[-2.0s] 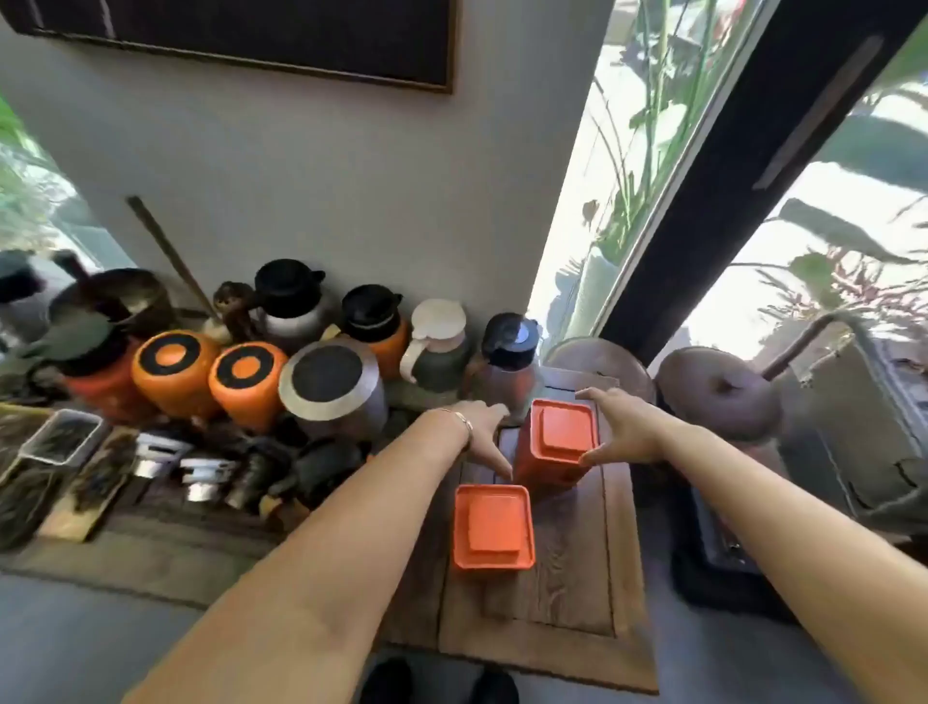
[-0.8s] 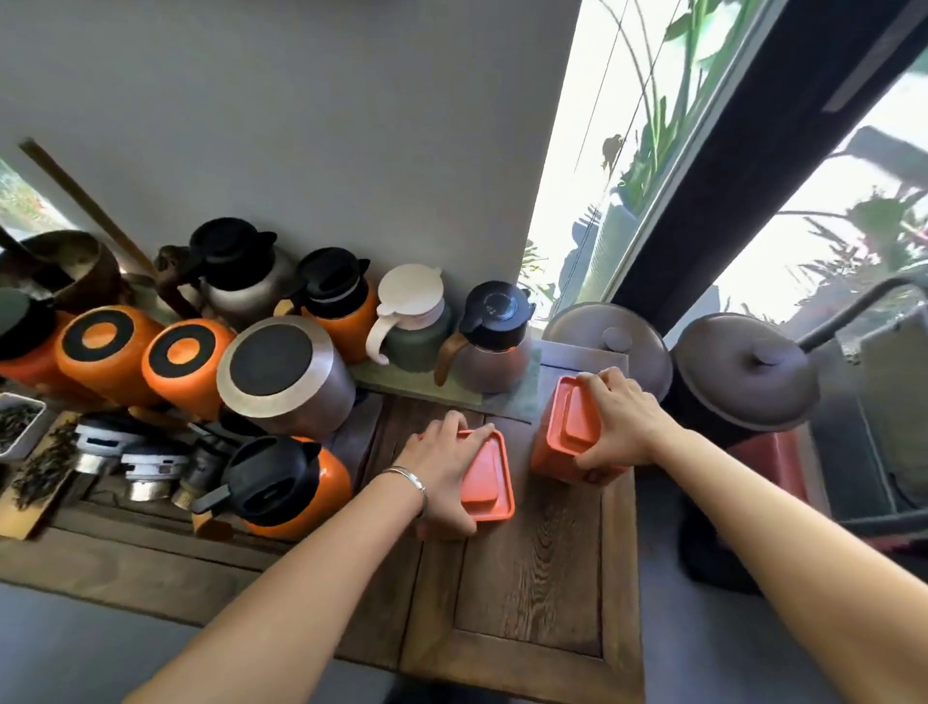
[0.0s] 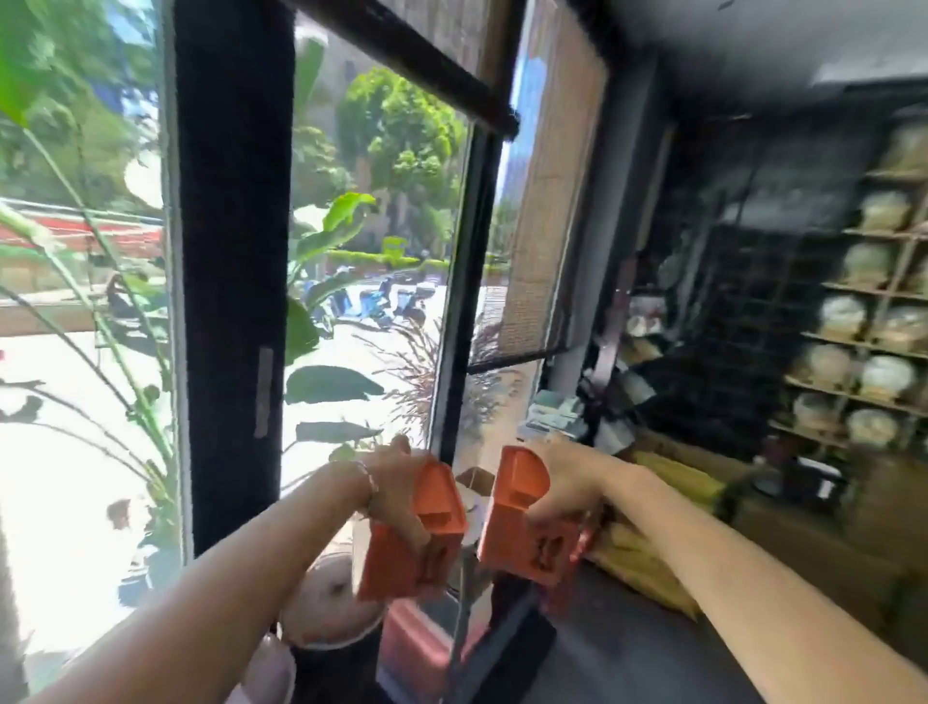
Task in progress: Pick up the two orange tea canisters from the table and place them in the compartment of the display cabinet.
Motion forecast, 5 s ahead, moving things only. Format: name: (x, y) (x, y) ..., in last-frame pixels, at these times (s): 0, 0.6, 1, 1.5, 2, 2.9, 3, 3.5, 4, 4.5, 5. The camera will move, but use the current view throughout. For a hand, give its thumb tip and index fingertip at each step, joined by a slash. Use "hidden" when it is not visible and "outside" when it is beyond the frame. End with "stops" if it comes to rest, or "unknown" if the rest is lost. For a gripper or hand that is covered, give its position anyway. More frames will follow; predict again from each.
orange tea canister: (531, 517) outside outside outside outside outside outside outside outside outside outside
orange tea canister: (412, 534) (826, 522) outside outside outside outside outside outside outside outside outside
left hand: (427, 546)/(435, 467) (862, 538)/(852, 463) outside outside outside outside outside outside outside outside outside
right hand: (519, 520)/(517, 461) outside outside outside outside outside outside outside outside outside outside

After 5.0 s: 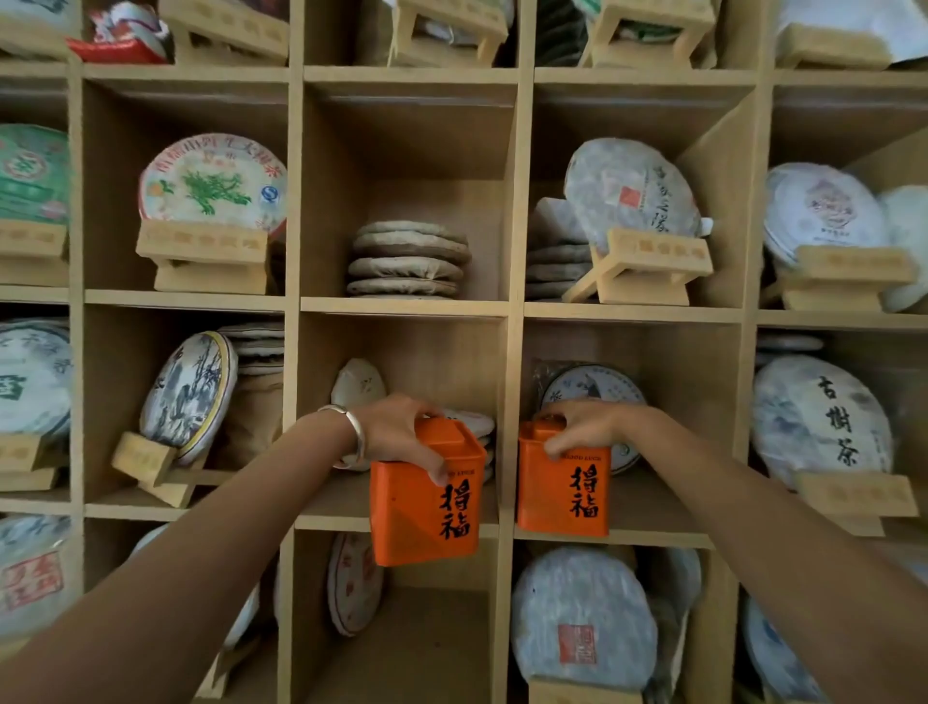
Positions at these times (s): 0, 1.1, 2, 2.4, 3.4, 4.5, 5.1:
orange tea canister: (564, 478) (562, 472) (582, 480) stops
orange tea canister: (428, 492) (474, 504) (653, 499) (673, 483) (658, 483) stops
left hand: (447, 477)/(446, 421) (498, 482)/(490, 427) (681, 467)/(656, 392) (644, 505)/(618, 458) (634, 518)/(611, 492) (624, 513)/(601, 488) (558, 462)/(579, 415)
right hand: (548, 458)/(539, 428) (552, 437)/(545, 386) (672, 524)/(654, 442) (682, 500)/(687, 441) (680, 524)/(692, 495) (672, 526)/(679, 498) (593, 508)/(593, 485)

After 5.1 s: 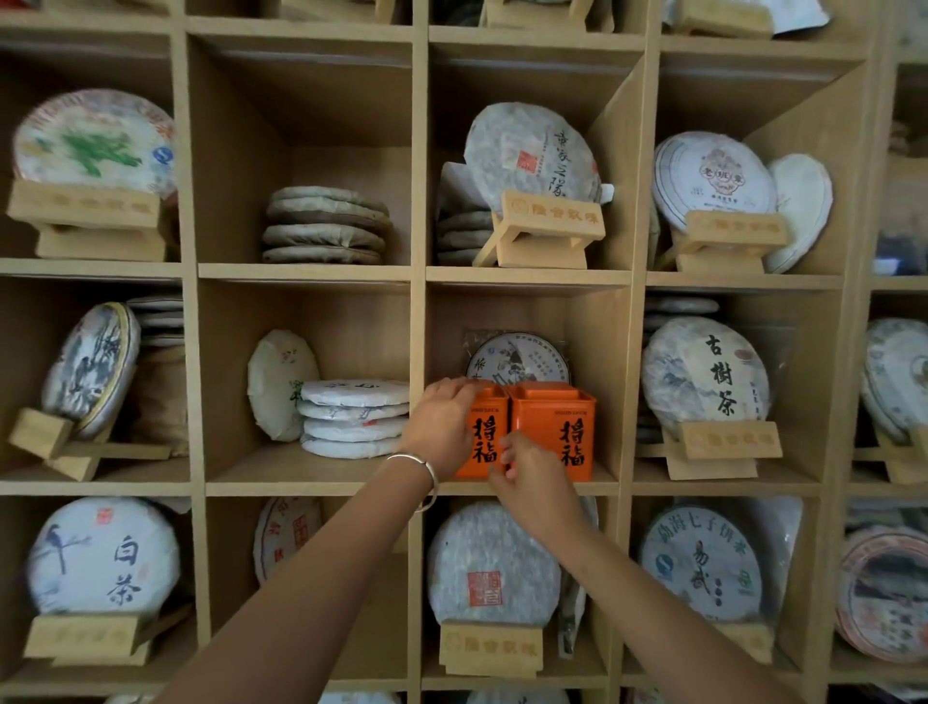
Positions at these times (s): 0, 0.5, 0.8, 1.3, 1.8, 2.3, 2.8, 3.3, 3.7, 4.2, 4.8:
left hand: (461, 420)/(482, 376) (458, 405)/(488, 385) (460, 399)/(486, 390) (466, 401)/(487, 393) (472, 409)/(487, 393) (521, 401)/(534, 376) (522, 411)/(532, 390) (518, 411)/(532, 391) (515, 414)/(523, 388) (508, 411)/(510, 380) (920, 650)/(921, 598)
right hand: (492, 461)/(495, 440) (497, 472)/(500, 447) (501, 476)/(504, 447) (502, 476)/(504, 449) (508, 480)/(504, 448) (581, 468)/(602, 430) (576, 473)/(585, 451) (575, 474)/(582, 454) (576, 462)/(600, 428) (547, 449)/(574, 409) outside

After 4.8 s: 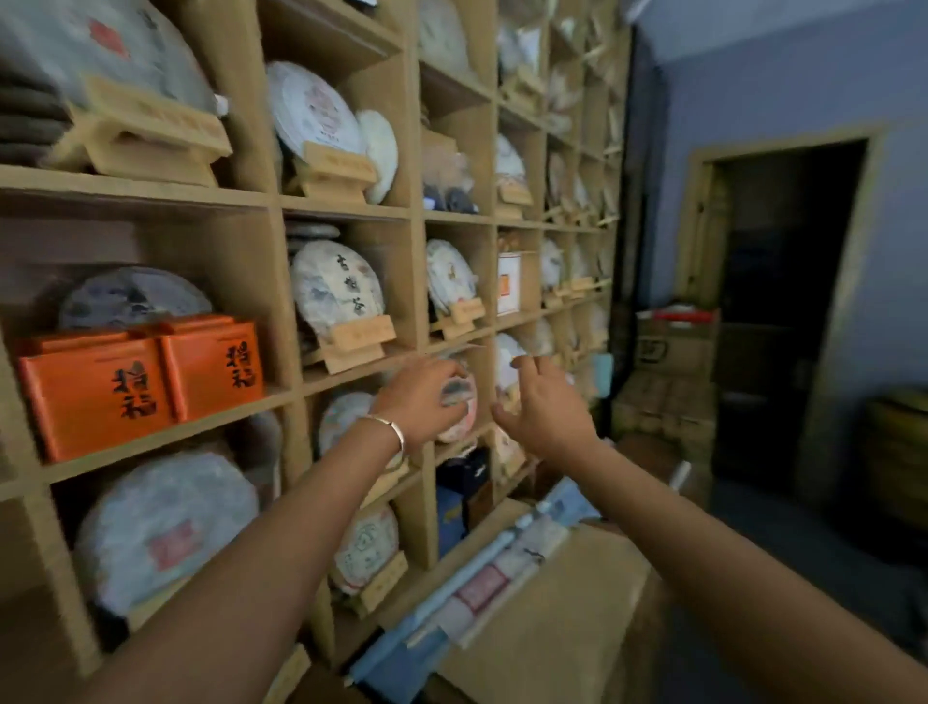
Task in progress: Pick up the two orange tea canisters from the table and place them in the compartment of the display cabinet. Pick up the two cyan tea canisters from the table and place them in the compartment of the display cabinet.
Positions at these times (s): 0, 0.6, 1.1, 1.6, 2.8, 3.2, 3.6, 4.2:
left hand: (469, 400)/(467, 378) outside unknown
right hand: (491, 401)/(513, 368) outside unknown

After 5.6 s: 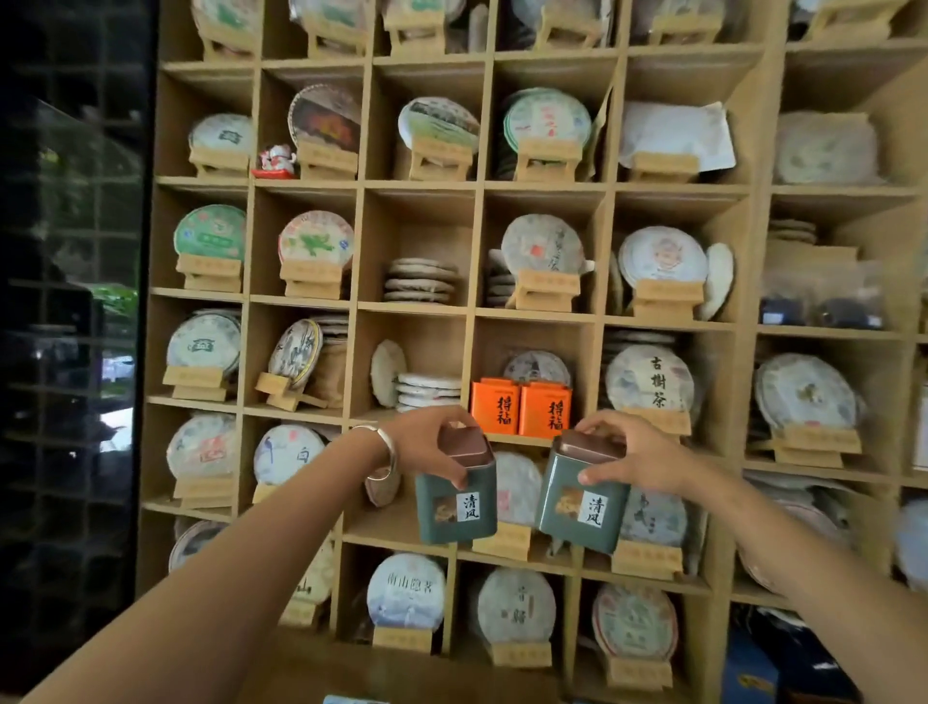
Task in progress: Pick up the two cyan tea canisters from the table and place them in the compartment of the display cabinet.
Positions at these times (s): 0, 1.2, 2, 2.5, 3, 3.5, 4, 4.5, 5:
cyan tea canister with pink lid: (583, 492) (498, 353) stops
cyan tea canister with pink lid: (455, 488) (441, 438) (447, 445) (457, 445) (464, 442) (491, 418) (532, 397) (554, 365) (550, 356)
left hand: (464, 483)/(477, 428) (445, 426)/(457, 399) (452, 433)/(465, 407) (461, 432)/(475, 407) (467, 430)/(481, 406) (496, 406)/(510, 384) (536, 379)/(542, 347) (540, 372)/(534, 353) (540, 366)/(530, 345)
right hand: (575, 481)/(574, 434) (493, 348)/(499, 323) (494, 356)/(511, 331) (497, 358)/(508, 337) (498, 354)/(508, 337) (515, 399)/(524, 373) (530, 406)/(546, 386) (552, 370)/(572, 360) (551, 362)/(561, 352)

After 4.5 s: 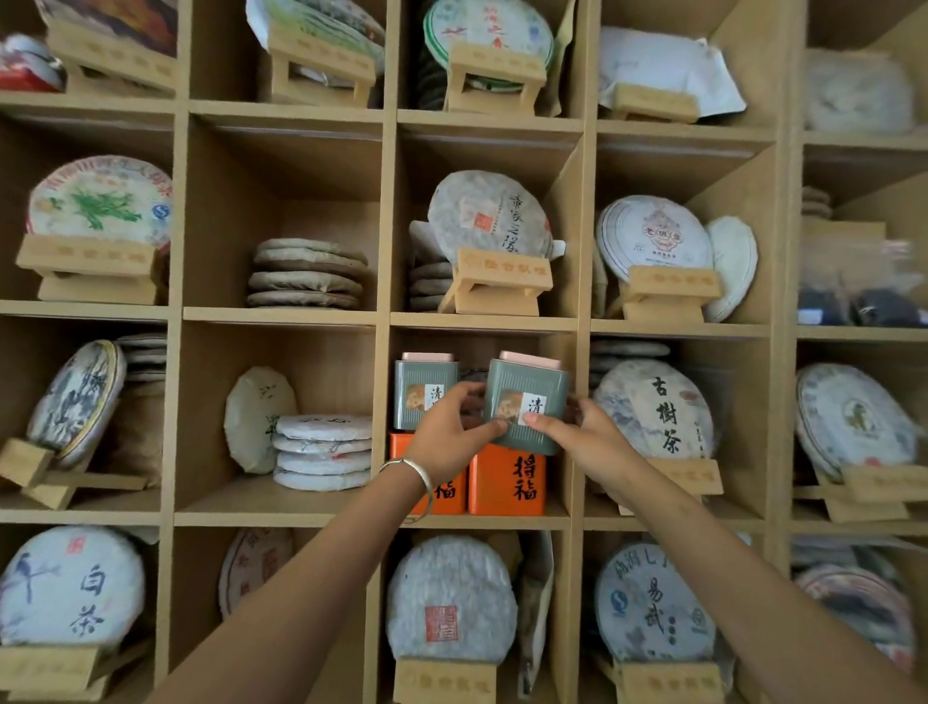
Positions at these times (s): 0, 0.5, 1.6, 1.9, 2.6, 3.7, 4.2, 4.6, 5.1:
cyan tea canister with pink lid: (525, 404) (513, 386) stops
left hand: (505, 421)/(491, 386) (501, 404)/(482, 371) (496, 410)/(473, 387) (491, 409)/(478, 395) (485, 415)/(469, 383) (411, 385)/(415, 349) (422, 378)/(429, 340) stops
right hand: (524, 414)/(549, 391) (516, 396)/(529, 379) (513, 407)/(539, 377) (510, 414)/(538, 377) (514, 420)/(545, 381) (474, 406)/(490, 373) (444, 412)/(455, 396) (452, 411)/(456, 405) (452, 410)/(457, 405)

